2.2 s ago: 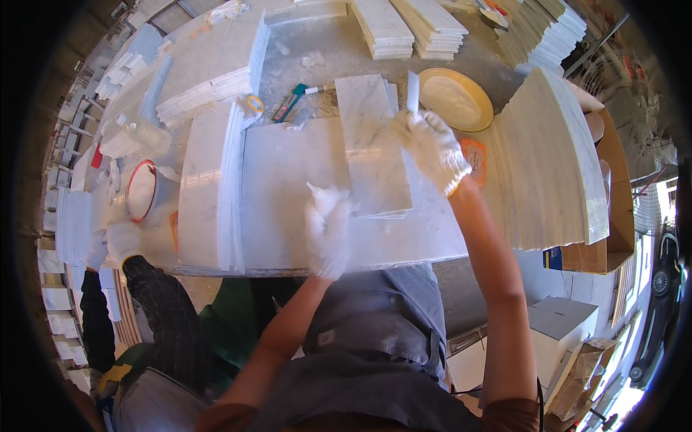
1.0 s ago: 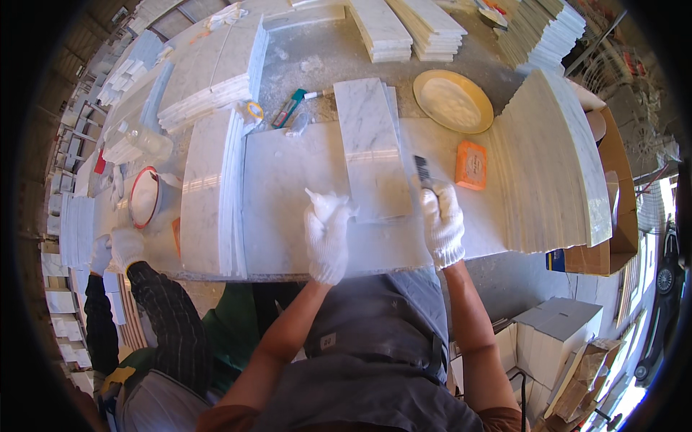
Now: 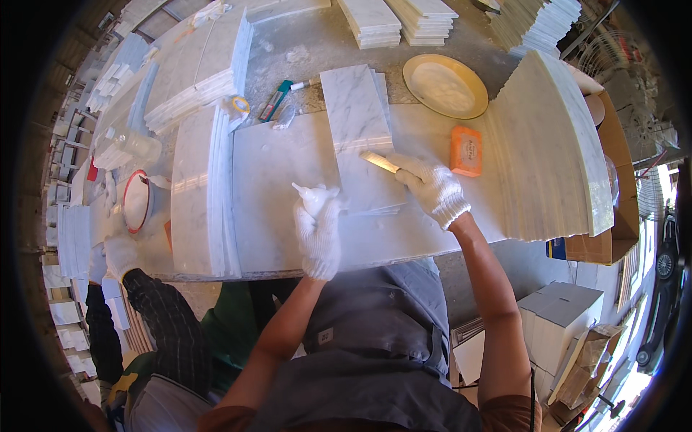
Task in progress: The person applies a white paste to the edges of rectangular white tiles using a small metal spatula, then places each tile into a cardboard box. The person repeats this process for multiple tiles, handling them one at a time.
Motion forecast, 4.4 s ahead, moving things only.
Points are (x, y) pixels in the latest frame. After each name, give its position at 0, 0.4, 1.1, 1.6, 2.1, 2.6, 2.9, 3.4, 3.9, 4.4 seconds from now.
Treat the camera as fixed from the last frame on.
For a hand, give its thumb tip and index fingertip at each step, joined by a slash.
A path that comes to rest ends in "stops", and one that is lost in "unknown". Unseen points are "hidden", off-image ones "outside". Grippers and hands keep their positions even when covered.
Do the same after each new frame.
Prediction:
small metal spatula: (386, 164) (380, 172) (379, 174) (418, 243) (408, 232) (407, 199) (391, 167) (380, 167) (379, 174) (380, 181)
right hand: (399, 175)/(390, 155) (398, 179)/(385, 162) (397, 180)/(387, 166) (435, 250)/(424, 233) (413, 239)/(412, 229) (417, 216)/(420, 206) (411, 178)/(405, 160) (400, 179)/(387, 163) (399, 181)/(385, 165) (402, 189)/(389, 173)

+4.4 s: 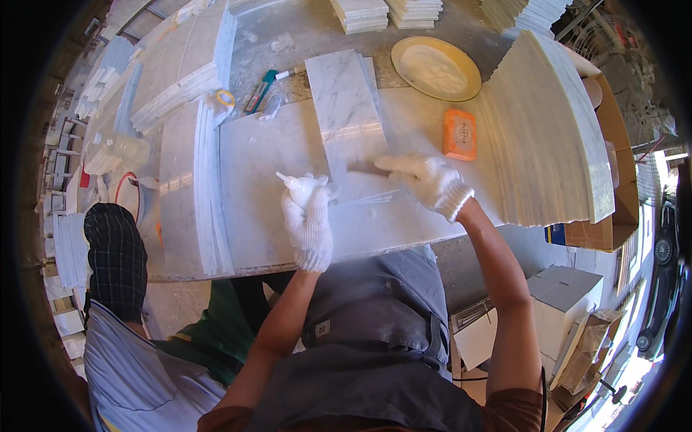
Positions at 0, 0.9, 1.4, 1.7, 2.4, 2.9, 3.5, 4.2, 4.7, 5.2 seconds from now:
small metal spatula: (371, 168) hidden hidden hidden hidden (376, 254) (379, 226) (382, 240) (361, 171) (366, 201)
small white squeeze bottle: (297, 188) (299, 188) (300, 188) (300, 188) (298, 188) (299, 188) (298, 188) (300, 188) (305, 187) (312, 185)
right hand: (394, 176)/(380, 160) (379, 186)/(381, 175) (377, 191)/(377, 182) (384, 211)/(381, 199) (381, 259)/(383, 253) (384, 255)/(384, 245) (395, 240)/(389, 228) (388, 242)/(387, 230) (375, 175)/(378, 168) (382, 198)/(380, 175)

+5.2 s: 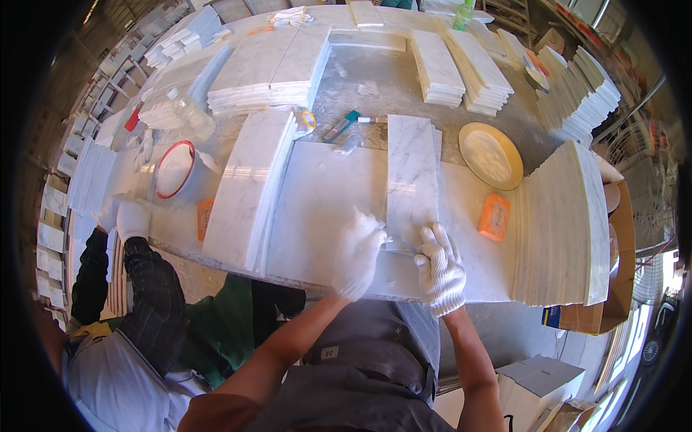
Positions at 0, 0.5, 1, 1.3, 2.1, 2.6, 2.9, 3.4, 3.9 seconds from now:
small metal spatula: (407, 252) (435, 269) (437, 261) (443, 255) (439, 242) (462, 247) (453, 244) stops
small white squeeze bottle: (364, 225) (365, 224) (369, 224) (372, 222) (373, 220) (375, 219) (371, 219) (374, 218) (377, 214)
right hand: (420, 253)/(425, 234) (439, 280)/(441, 274) (435, 278)/(434, 271) (438, 273)/(436, 270) (435, 263)/(433, 256) (456, 267)/(451, 266) (449, 265)/(447, 267) stops

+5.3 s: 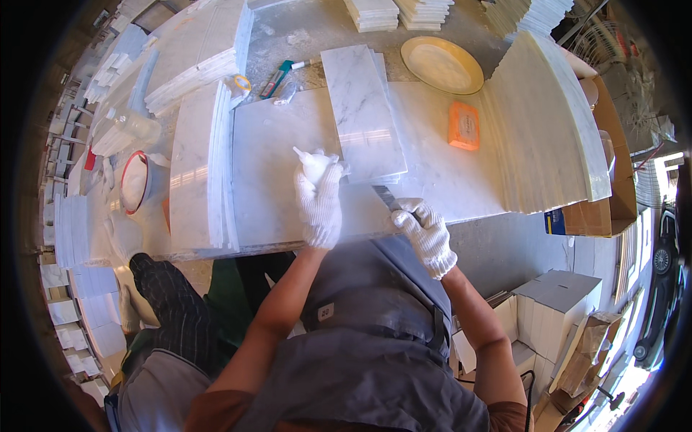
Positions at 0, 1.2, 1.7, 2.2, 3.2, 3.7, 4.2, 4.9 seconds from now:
small metal spatula: (390, 201) (465, 86) stops
small white squeeze bottle: (311, 164) (321, 176) (329, 173) (337, 175) (320, 175) (320, 175) (320, 171) (319, 169)
small folded piece of sandpaper: (287, 93) (287, 93) (287, 93) (288, 101) (378, 138) (383, 127) (379, 141) (379, 138)
left hand: (334, 164)/(318, 152) (339, 180)/(324, 168) (349, 178)/(337, 167) (353, 182)/(341, 173) (339, 178)/(323, 164) (339, 180)/(325, 164) (339, 177)/(326, 163) (339, 173)/(323, 160)
right hand: (394, 216)/(395, 210) (472, 85)/(471, 80) (326, 87)/(316, 78) (299, 95)/(285, 90) (397, 151)/(379, 141) (404, 146)/(380, 134) (402, 149)/(380, 142) (401, 150)/(377, 136)

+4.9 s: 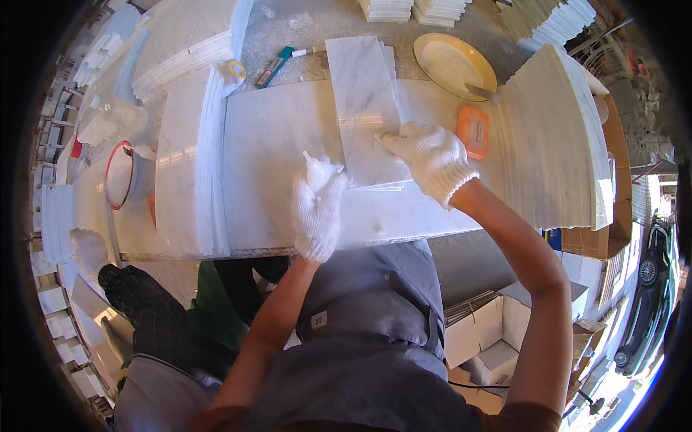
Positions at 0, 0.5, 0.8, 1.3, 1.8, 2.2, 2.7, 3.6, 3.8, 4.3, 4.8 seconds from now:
small white squeeze bottle: (318, 171) (315, 173) (313, 173) (314, 174) (315, 174) (320, 174) (316, 178) (312, 183) (308, 187) (399, 205) (441, 216)
small folded piece of sandpaper: (384, 139) (432, 174) (431, 167) (423, 122) stops
left hand: (340, 177)/(323, 161) (335, 183)/(321, 167) (337, 181)/(318, 162) (337, 176)/(319, 164) (338, 177)/(319, 164) (342, 179)/(329, 166) (347, 177)/(335, 164) (342, 175)/(330, 174) (339, 176)/(331, 166) (395, 204)/(396, 190) (409, 218)/(406, 202)
right hand: (407, 155)/(383, 139) (434, 197)/(434, 173) (431, 190)/(438, 163) (425, 153)/(433, 126) (435, 163)/(440, 145) (434, 168)/(436, 149) (389, 147)/(389, 121) (427, 115)/(427, 81) (455, 149)/(449, 126) (414, 208)/(420, 177) (420, 217)/(423, 197)

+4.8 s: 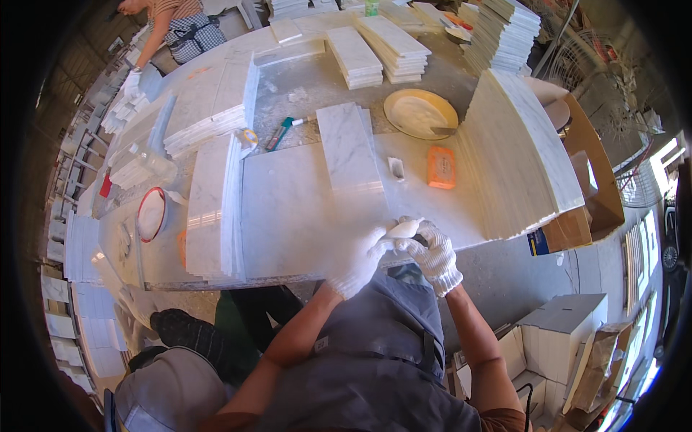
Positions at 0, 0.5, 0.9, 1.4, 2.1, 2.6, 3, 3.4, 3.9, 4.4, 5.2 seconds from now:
small white squeeze bottle: (404, 229) (466, 191) stops
rectangular white marble tile: (351, 163) (351, 163) (351, 163) (351, 163) (351, 163) (345, 163) (347, 157) (340, 160) (211, 199) stops
left hand: (391, 244)/(388, 231) (387, 254)/(388, 237) (386, 221)/(379, 196) (380, 186)/(368, 153) (346, 210)/(326, 192) (346, 191)/(324, 180) (347, 186)/(342, 193) (330, 176)/(335, 185) (189, 233)/(193, 228) (178, 232)/(186, 226) (305, 235)/(302, 221)
right hand: (400, 243)/(402, 227) (458, 194)/(471, 189) (457, 198)/(476, 182) (466, 225)/(474, 220) (390, 218)/(400, 196) (370, 223)/(377, 201) (375, 219)/(379, 204) (379, 217)/(381, 201) (377, 219)/(377, 204) (378, 219)/(379, 205) (337, 263)/(330, 255)

